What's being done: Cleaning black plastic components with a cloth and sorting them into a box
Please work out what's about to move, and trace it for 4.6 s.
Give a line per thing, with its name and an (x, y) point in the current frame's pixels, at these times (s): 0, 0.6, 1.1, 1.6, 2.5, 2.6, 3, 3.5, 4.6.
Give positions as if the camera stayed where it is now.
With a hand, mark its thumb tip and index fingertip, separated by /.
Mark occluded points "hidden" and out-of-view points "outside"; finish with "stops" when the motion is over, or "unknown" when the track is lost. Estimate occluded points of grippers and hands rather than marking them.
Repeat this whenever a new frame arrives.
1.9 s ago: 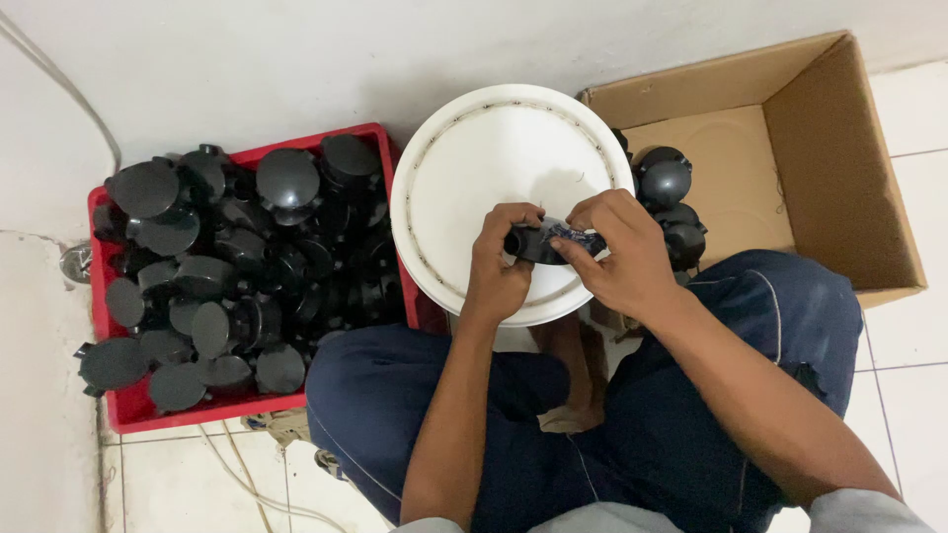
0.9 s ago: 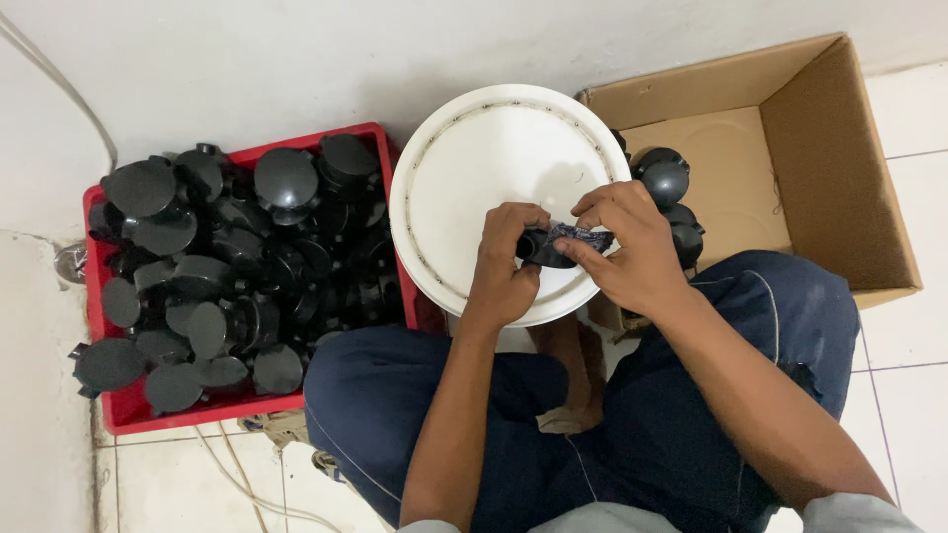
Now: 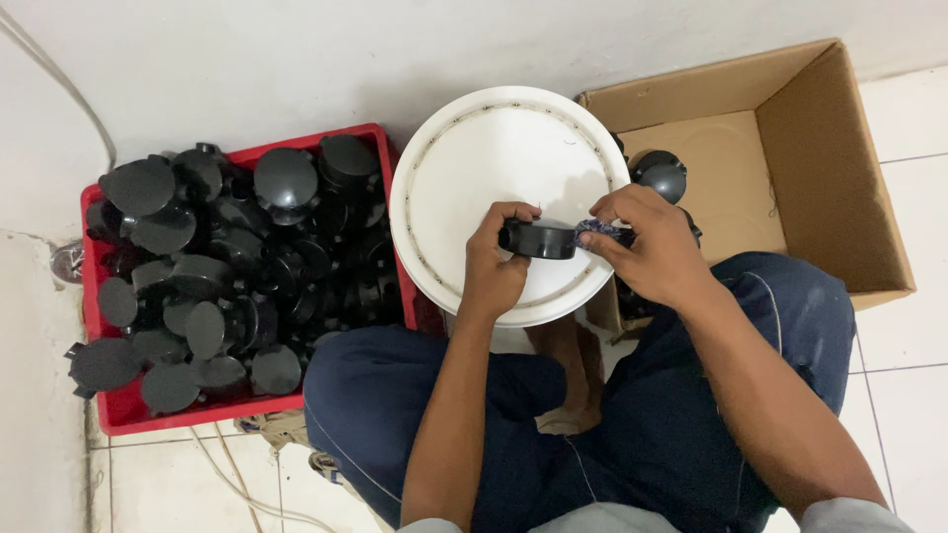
small blue patterned cloth: (600, 231) (592, 233) (570, 243) (592, 201) (595, 219) (612, 208) (599, 214) (599, 240) (593, 233)
left hand: (527, 254)/(530, 225) (526, 249)/(531, 220) (553, 253)/(550, 213) (566, 242)/(537, 210) (560, 252)/(553, 209) (564, 247)/(552, 205) (567, 248)/(551, 208) (553, 245)/(549, 213) (542, 237)/(540, 199)
right hand: (585, 231)/(602, 224) (570, 238)/(591, 230) (543, 243)/(567, 238) (593, 194)/(599, 204) (580, 210)/(597, 212) (608, 199)/(622, 201) (602, 214)/(596, 194) (591, 247)/(581, 234) (592, 235)/(581, 221)

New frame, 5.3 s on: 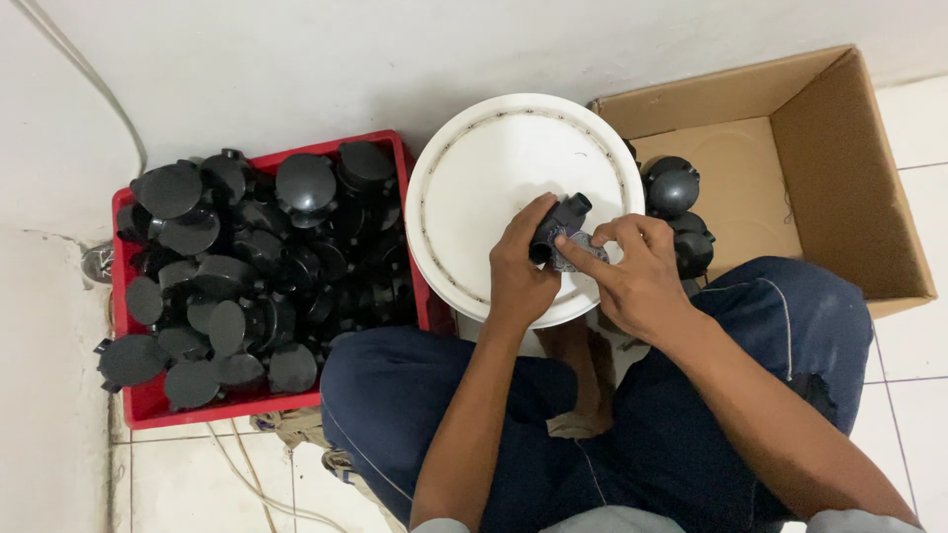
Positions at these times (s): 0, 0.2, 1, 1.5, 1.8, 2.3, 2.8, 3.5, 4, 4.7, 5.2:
small blue patterned cloth: (579, 252) (584, 221) (629, 216) (596, 221) (591, 234) (605, 246) (627, 210) (613, 220) (579, 254) (580, 264) (590, 266)
left hand: (554, 249)/(553, 197) (567, 248)/(558, 199) (551, 250)/(548, 207) (556, 252)/(563, 207) (558, 249)/(564, 206) (545, 239)/(568, 211) (573, 249)/(551, 207) (551, 228)/(512, 200) (565, 248)/(564, 231) (561, 249)/(568, 253) (578, 255)/(573, 250)
right hand: (597, 258)/(561, 248) (614, 234)/(579, 215) (627, 214)/(630, 213) (615, 222)/(599, 207) (611, 243)/(587, 227) (609, 245)/(599, 233) (636, 219)/(616, 199) (618, 223)/(634, 201) (588, 251)/(583, 244) (584, 262)/(577, 255) (589, 259)/(588, 256)

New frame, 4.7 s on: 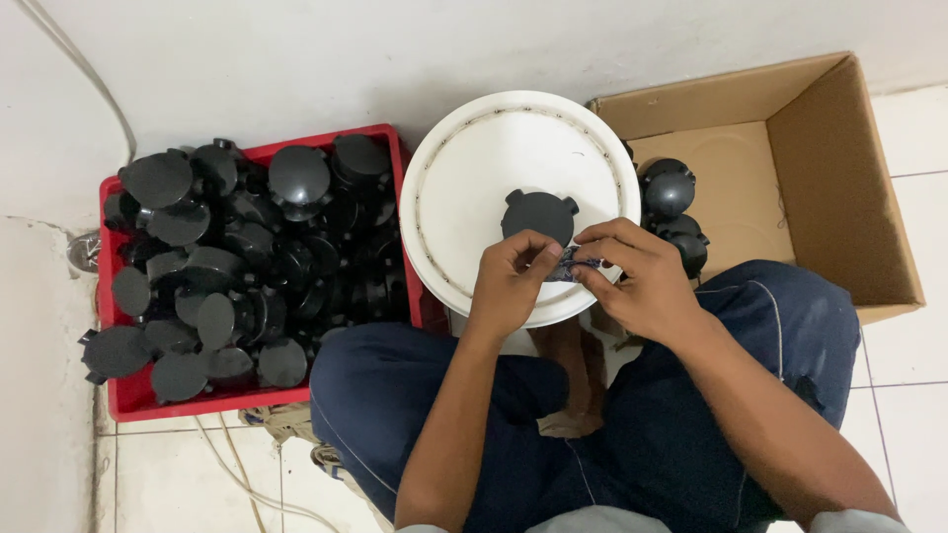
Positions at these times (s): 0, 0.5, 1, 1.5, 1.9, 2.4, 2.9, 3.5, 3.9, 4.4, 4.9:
round black plastic junction box: (538, 221) (538, 221) (538, 221) (538, 221) (538, 221) (538, 221) (538, 221) (548, 220) (547, 227) (548, 227) (552, 235)
small blue patterned cloth: (573, 264) (583, 266) (572, 252) (569, 260) (569, 259) (576, 259) (583, 236) (564, 230) (563, 227) (568, 215) (558, 207)
left hand: (555, 248)/(562, 252) (572, 254)/(567, 250) (571, 256)/(566, 231) (554, 248)/(558, 246) (567, 259)/(562, 246) (584, 269)/(574, 253) (563, 253)/(498, 193) (561, 261)/(523, 194) (560, 269)/(520, 197) (566, 270)/(516, 192) (566, 274)/(532, 200)
right hand: (577, 262)/(570, 255) (582, 259)/(582, 256) (583, 264)/(591, 236) (583, 258)/(587, 254) (591, 253)/(602, 243) (588, 263)/(585, 259) (601, 221)/(600, 227) (558, 219)/(582, 225) (552, 222)/(583, 228) (560, 212)/(591, 216) (553, 196)/(584, 206)

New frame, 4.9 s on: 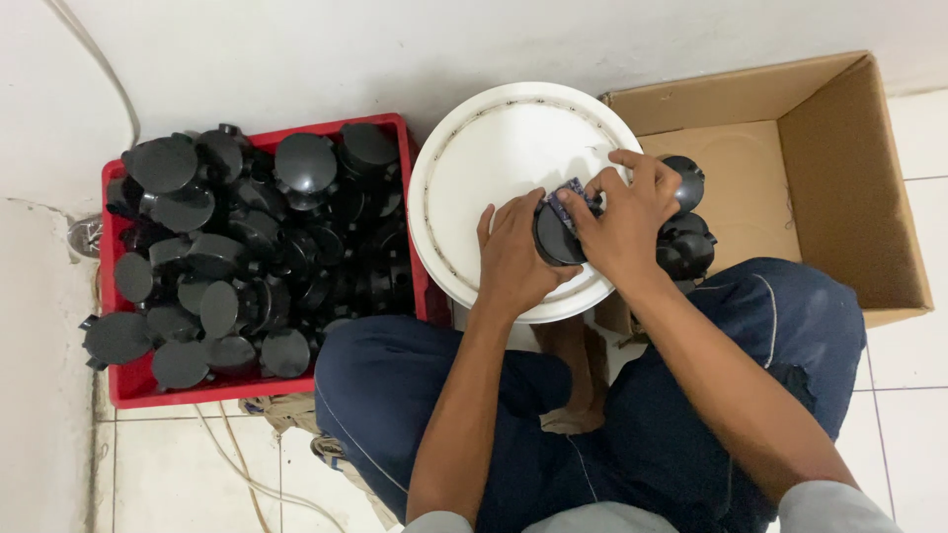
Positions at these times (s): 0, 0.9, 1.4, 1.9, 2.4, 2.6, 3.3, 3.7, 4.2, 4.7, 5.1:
round black plastic junction box: (563, 231) (568, 221) (567, 222) (568, 224) (570, 225) (569, 222) (568, 222) (567, 219) (567, 222) (552, 211) (573, 211)
small blue patterned cloth: (570, 203) (569, 241) (570, 241) (585, 218) (585, 202) (573, 231) (559, 240) (588, 221) (573, 197) (602, 194) (598, 201)
left hand: (576, 271)/(543, 196) (566, 260)/(538, 191) (566, 263)/(536, 194) (581, 261)/(538, 192) (580, 262)/(539, 191) (570, 261)/(536, 192) (566, 252)/(535, 192) (580, 255)/(534, 192) (578, 256)/(537, 193) (573, 247)/(512, 189) (599, 252)/(537, 175)
right hand: (566, 192)/(597, 203) (552, 236)/(589, 236) (558, 237)/(594, 238) (577, 214)/(614, 220) (580, 190)/(614, 203) (562, 227)/(598, 231) (549, 234)/(586, 232) (573, 218)/(611, 219) (563, 191)/(600, 197) (597, 183)/(629, 195) (601, 238)/(604, 177)

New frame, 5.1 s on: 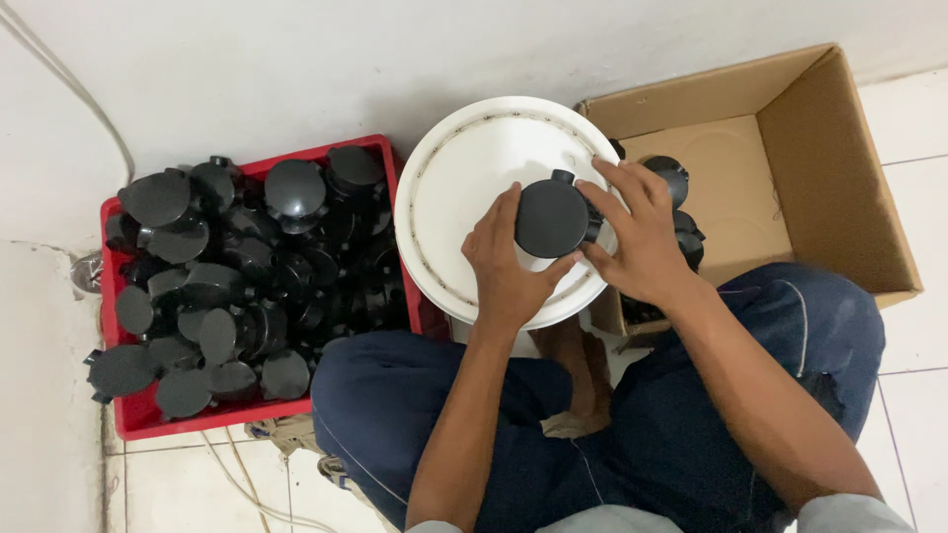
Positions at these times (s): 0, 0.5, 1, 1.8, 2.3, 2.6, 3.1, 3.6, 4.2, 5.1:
round black plastic junction box: (552, 218) (698, 220) (678, 242) (674, 263) (655, 272) hidden hidden hidden hidden hidden
left hand: (580, 256)/(514, 186) (687, 229)/(654, 196) (678, 259)/(645, 253) (683, 280)/(642, 238) (517, 326)/(457, 264) (328, 354)/(240, 317) (213, 314)/(100, 319) (154, 271)/(121, 271) (220, 291)/(209, 282) (308, 329)/(267, 315)
right hand: (583, 242)/(579, 183) (700, 244)/(725, 199) (690, 248)/(696, 250) (686, 239)/(698, 222) (679, 214)/(696, 172) (516, 229)/(519, 180) (281, 291)/(252, 240) (196, 256)/(172, 216) (295, 273)/(269, 273) (322, 320)/(290, 266)

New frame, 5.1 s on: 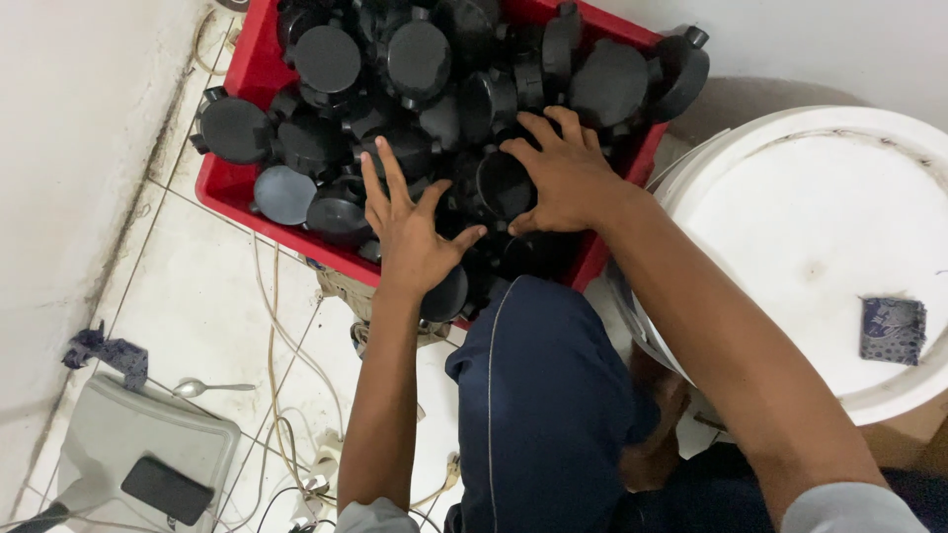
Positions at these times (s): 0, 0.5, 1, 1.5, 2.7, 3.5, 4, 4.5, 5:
small blue patterned cloth: (892, 329) (892, 329) (892, 329) (892, 329) (900, 328) (854, 348) (873, 340) (873, 340) (869, 352)
round black plastic junction box: (501, 185) (515, 180) (825, 275) (906, 317) (873, 311) (854, 315) (854, 311) (855, 310) (847, 307)
left hand: (483, 233)/(448, 188) (492, 218)/(466, 173) (803, 379)/(844, 213) (860, 367)/outside (841, 367)/(895, 245) (816, 360)/(876, 235) (809, 357)/(876, 226) (810, 359)/(876, 228) (792, 355)/(876, 221)
right hand: (507, 235)/(504, 148) (506, 240)/(516, 132) (805, 354)/(792, 228) (914, 383)/outside (910, 323)/(918, 318) (853, 331)/(873, 351) (862, 326)/(892, 352) (858, 322)/(891, 344) (845, 330)/(891, 344)

